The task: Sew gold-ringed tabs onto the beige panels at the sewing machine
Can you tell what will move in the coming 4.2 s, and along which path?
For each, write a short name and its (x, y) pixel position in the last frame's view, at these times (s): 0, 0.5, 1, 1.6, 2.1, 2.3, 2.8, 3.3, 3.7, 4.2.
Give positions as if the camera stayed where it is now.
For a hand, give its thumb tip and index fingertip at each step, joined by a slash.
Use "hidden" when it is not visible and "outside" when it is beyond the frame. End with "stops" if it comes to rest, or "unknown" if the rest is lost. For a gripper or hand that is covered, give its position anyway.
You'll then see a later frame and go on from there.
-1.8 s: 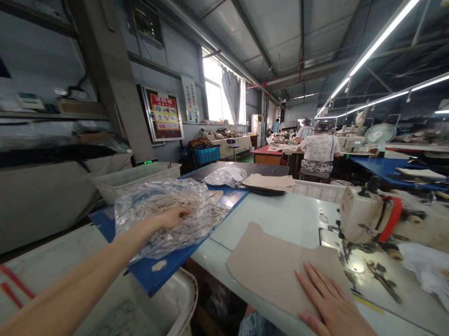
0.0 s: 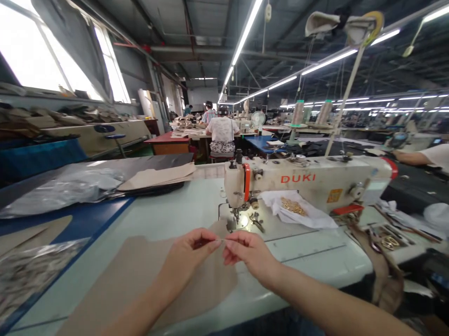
small beige fabric tab: (222, 242) (233, 228) (228, 224) (229, 225) (230, 228) (235, 233) (232, 230) (232, 230) (228, 231) (223, 230)
small gold ring: hidden hidden hidden hidden (278, 211) (264, 224) (238, 228) (235, 229) (232, 229) (227, 229)
left hand: (220, 244)/(217, 246) (231, 230)/(228, 229) (229, 224)/(226, 226) (229, 226)/(227, 229) (229, 230)/(229, 231) (230, 236)/(232, 236) (228, 234)/(230, 238) (228, 235)/(230, 239) (229, 232)/(225, 234) (224, 222)/(223, 227)
right hand: (225, 241)/(221, 245) (244, 229)/(238, 228) (281, 195)/(277, 194) (280, 201)/(282, 203) (283, 215)/(277, 213) (268, 226)/(264, 225) (242, 230)/(239, 225) (239, 232)/(234, 233) (233, 231)/(231, 228) (227, 229)/(230, 229)

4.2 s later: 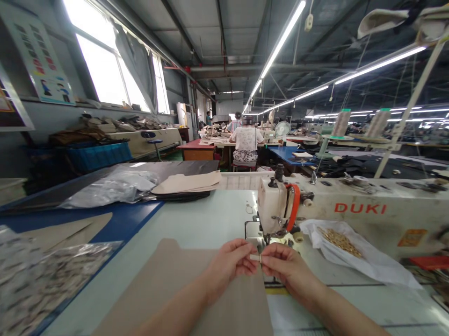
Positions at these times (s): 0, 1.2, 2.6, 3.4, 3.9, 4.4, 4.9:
left hand: (257, 248)/(254, 253) (254, 267)/(251, 265) (261, 264)/(260, 269) (246, 265)/(249, 259) (257, 262)/(258, 271) stops
right hand: (262, 259)/(264, 257) (262, 267)/(263, 269) (266, 265)/(264, 267) (262, 263)/(265, 269) (261, 263)/(265, 267) (269, 260)/(265, 265) (271, 274)/(267, 273)

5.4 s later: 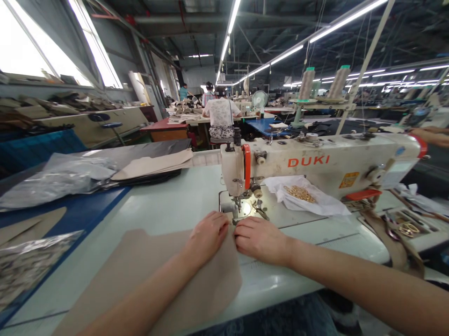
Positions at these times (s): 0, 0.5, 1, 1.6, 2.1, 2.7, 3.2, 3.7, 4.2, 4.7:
beige fabric panel: (161, 277) (162, 276) (161, 277) (160, 279) (168, 272) (179, 256) (179, 255) (179, 255) (177, 258) (177, 250)
small beige fabric tab: (231, 224) (230, 224) (230, 224) (230, 224) (235, 218) (239, 209) (239, 208) (239, 210) (238, 212) (237, 209)
left hand: (226, 224)/(229, 230) (228, 224)/(230, 230) (229, 222)/(230, 230) (227, 226)/(234, 228) (233, 221)/(239, 223) (237, 212)/(242, 212) (237, 211)/(242, 212) (236, 213)/(240, 211) stops
right hand: (236, 246)/(237, 244) (234, 248)/(233, 249) (233, 247)/(232, 249) (233, 237)/(232, 239) (239, 234)/(239, 234) (243, 224)/(242, 223) (243, 223)/(242, 223) (244, 225)/(241, 224) stops

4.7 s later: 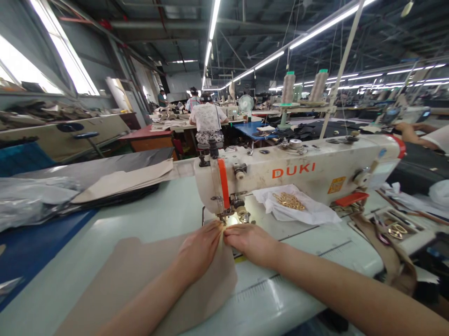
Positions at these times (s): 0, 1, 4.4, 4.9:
right hand: (229, 248)/(228, 249) (228, 247)/(226, 247) (221, 265)/(223, 273) (223, 266)/(223, 273)

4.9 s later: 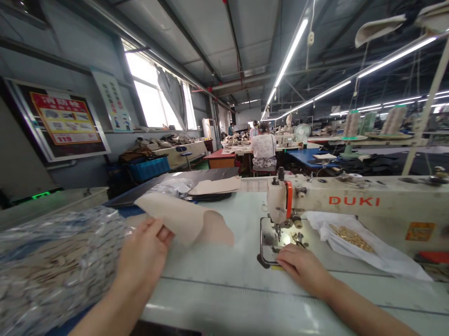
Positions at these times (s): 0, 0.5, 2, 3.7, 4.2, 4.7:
beige fabric panel: (184, 219) (217, 278) (211, 263) (216, 266) stops
right hand: (279, 260)/(277, 267) (280, 261)/(276, 265) (298, 241)/(269, 239) unknown

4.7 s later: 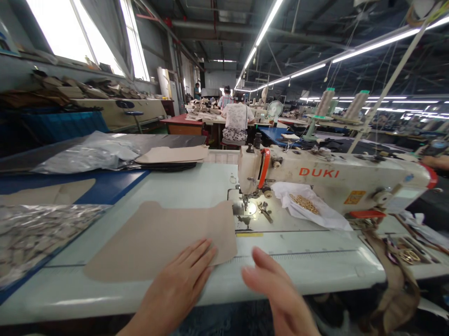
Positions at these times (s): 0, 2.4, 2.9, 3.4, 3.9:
small beige fabric tab: hidden hidden hidden (179, 223) (243, 216)
right hand: outside/(243, 285) (215, 320)/(222, 259) (213, 317)/(221, 259) (214, 322)/(219, 259) (248, 224)/(244, 222)

